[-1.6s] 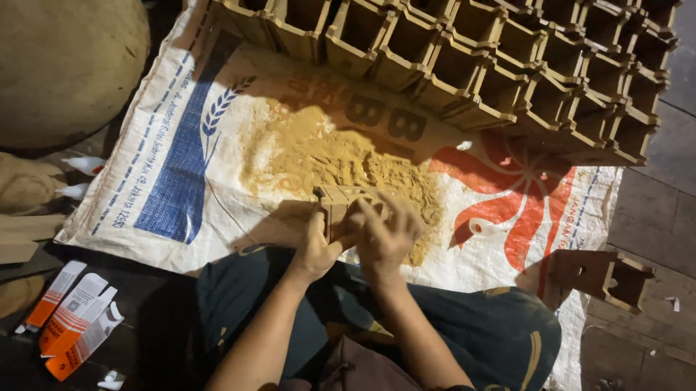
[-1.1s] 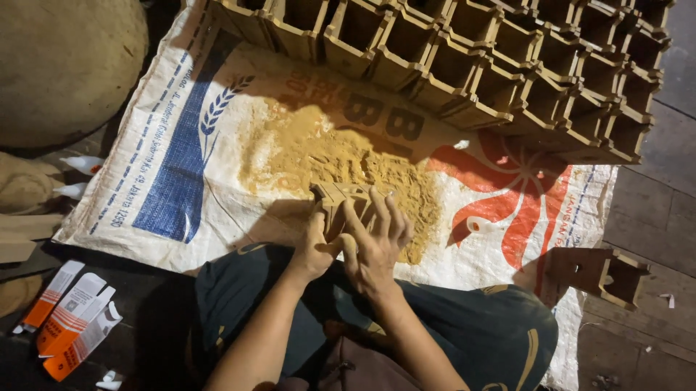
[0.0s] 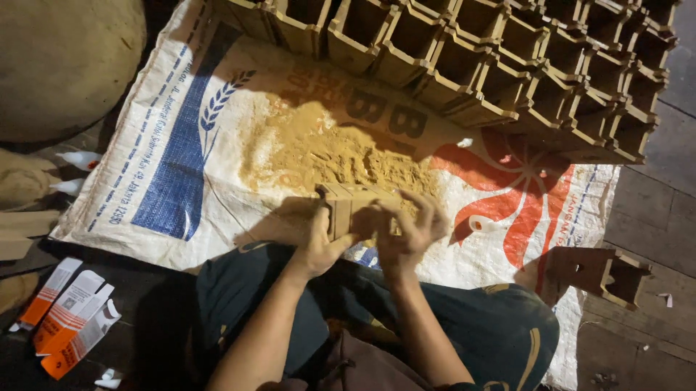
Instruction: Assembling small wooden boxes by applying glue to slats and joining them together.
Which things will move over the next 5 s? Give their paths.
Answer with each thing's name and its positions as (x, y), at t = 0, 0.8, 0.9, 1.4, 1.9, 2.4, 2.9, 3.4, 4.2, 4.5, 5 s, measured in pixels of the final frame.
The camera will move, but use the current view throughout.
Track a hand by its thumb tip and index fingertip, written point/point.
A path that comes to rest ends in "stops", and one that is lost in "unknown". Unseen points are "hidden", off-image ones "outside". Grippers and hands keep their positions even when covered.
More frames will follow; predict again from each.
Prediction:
left hand: (359, 239)/(347, 207) (350, 227)/(342, 194) (354, 235)/(344, 197) (356, 241)/(350, 202) (356, 240)/(347, 214) (351, 244)/(344, 199) (346, 234)/(331, 210) (350, 234)/(330, 221) (358, 242)/(339, 227) (363, 241)/(340, 226) (353, 234)/(333, 220)
right hand: (375, 200)/(381, 204) (329, 234)/(334, 199) (330, 238)/(332, 205) (331, 246)/(327, 211) (346, 238)/(350, 203) (342, 240)/(340, 206) (393, 213)/(396, 207) (401, 211)/(404, 215) (396, 221)/(406, 205) (398, 222)/(407, 204) (367, 226)/(376, 201)

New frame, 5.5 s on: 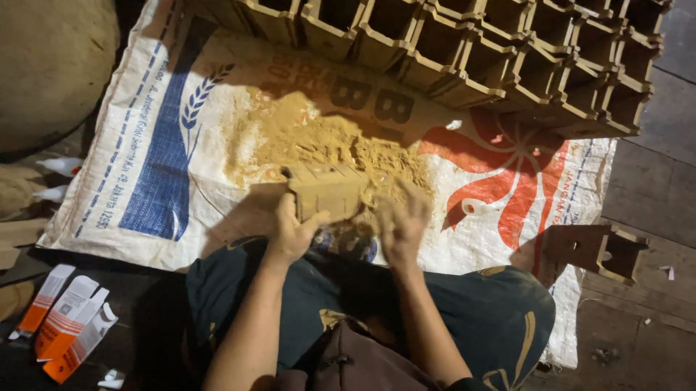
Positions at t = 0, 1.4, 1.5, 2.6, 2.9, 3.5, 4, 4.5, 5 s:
small slatted wooden box: (327, 193) (340, 205) (341, 205) (340, 202) (342, 203) (343, 203) (339, 201) (319, 192) (339, 200)
left hand: (335, 213)/(313, 202) (345, 234)/(325, 218) (347, 234)/(326, 219) (341, 227)/(316, 220) (346, 229)/(324, 215) (338, 232)/(321, 214) (341, 228)/(325, 208) (318, 212)/(301, 204) (344, 219)/(318, 214)
right hand: (380, 204)/(373, 196) (376, 210)/(391, 195) (371, 207)/(383, 194) (388, 204)/(390, 204) (378, 208)/(391, 201) (381, 207)/(396, 186) (356, 215)/(357, 192) (380, 210)/(384, 202) (385, 201)/(388, 200)

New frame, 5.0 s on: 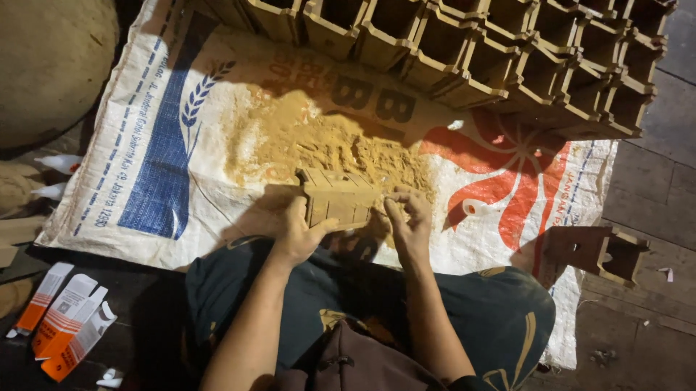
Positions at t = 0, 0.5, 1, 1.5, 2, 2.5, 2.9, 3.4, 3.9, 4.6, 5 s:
left hand: (344, 218)/(318, 213) (354, 232)/(331, 211) (336, 216)/(315, 203) (339, 218)/(315, 213) (339, 224)/(320, 208) (333, 216)/(311, 210) (337, 224)/(322, 217) (341, 223)/(328, 211) (340, 233)/(329, 216) (345, 229)/(328, 215) (339, 230)/(323, 218)
right hand: (386, 201)/(388, 200) (374, 201)/(384, 193) (378, 205)/(387, 192) (377, 206)/(378, 210) (364, 197)/(382, 188) (365, 221)/(367, 210) (368, 193)/(369, 197) (346, 216)/(348, 203) (350, 218)/(357, 199) (357, 223)/(358, 198) (342, 227)/(338, 206)

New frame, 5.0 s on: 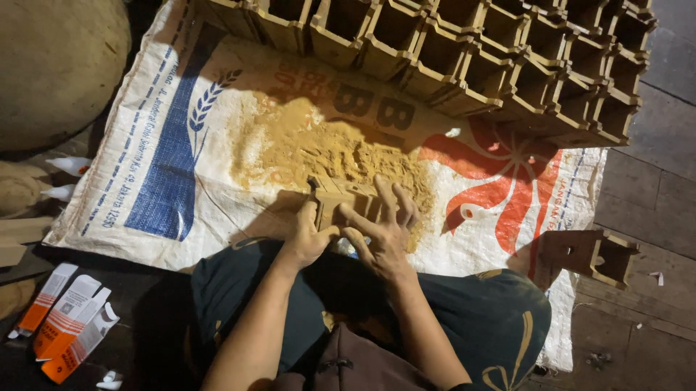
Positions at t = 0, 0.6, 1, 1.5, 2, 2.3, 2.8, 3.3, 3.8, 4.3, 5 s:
small white glue bottle: (468, 212) (468, 212) (468, 212) (468, 212) (434, 207) (363, 211) (324, 212) (321, 212) stops
left hand: (340, 232)/(325, 220) (347, 231)/(332, 212) (340, 223)/(321, 213) (337, 220)/(324, 197) (299, 200)/(310, 182) (289, 203)/(313, 182) (293, 196)/(324, 172) (289, 195)/(318, 173) (296, 200)/(326, 188) (289, 194)/(331, 183) (292, 192)/(329, 177)
right hand: (344, 228)/(341, 207) (355, 226)/(358, 201) (351, 236)/(350, 210) (454, 205)/(491, 214) (426, 209)/(441, 198) (357, 220)/(371, 208) (331, 219)/(335, 208) (331, 218)/(329, 207) (331, 220)/(326, 209) stops

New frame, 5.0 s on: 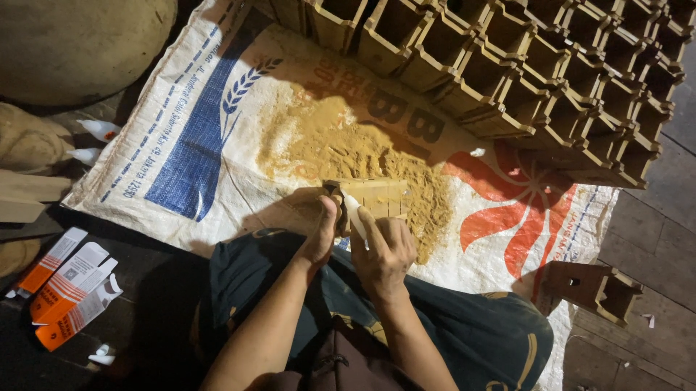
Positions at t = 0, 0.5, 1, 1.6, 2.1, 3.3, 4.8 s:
small slatted wooden box: (368, 203) (367, 204) (366, 206) (365, 207) (365, 207) (367, 208) (271, 175)
small white glue bottle: (356, 214) (359, 214) (369, 213) (379, 213) (386, 211) (406, 213) (474, 236)
left hand: (331, 189)/(361, 179) (328, 194)/(355, 175) (330, 191)/(359, 173) (329, 191)/(356, 172) (325, 195)/(353, 177) (325, 195)/(347, 176) (291, 224)/(261, 179)
right hand: (362, 222)/(359, 213) (366, 223)/(364, 213) (373, 220)/(374, 212) (383, 218)/(385, 210) (390, 217)/(393, 209) (408, 217)/(413, 210) (473, 255)/(507, 257)

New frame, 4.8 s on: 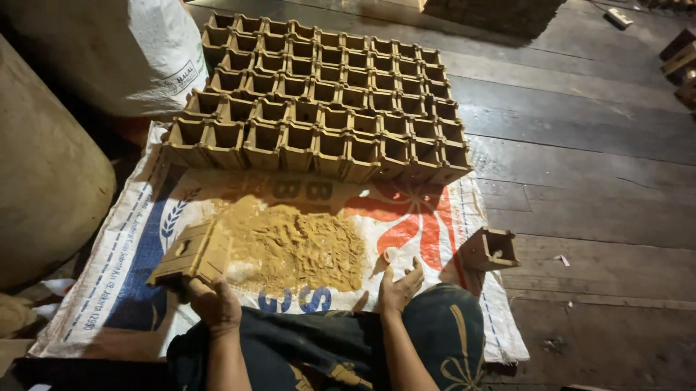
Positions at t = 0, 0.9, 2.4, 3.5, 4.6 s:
small slatted wooden box: (194, 254) (250, 247) (280, 252) (289, 261) (284, 255)
left hand: (215, 281)/(190, 264) (227, 259)/(217, 260) (251, 248)/(255, 249) (264, 248)/(273, 249) (259, 246)/(262, 247)
right hand: (391, 269)/(416, 259) (330, 291)/(342, 266) (314, 259)/(316, 256) (310, 271)/(320, 258) (331, 275)/(324, 264)

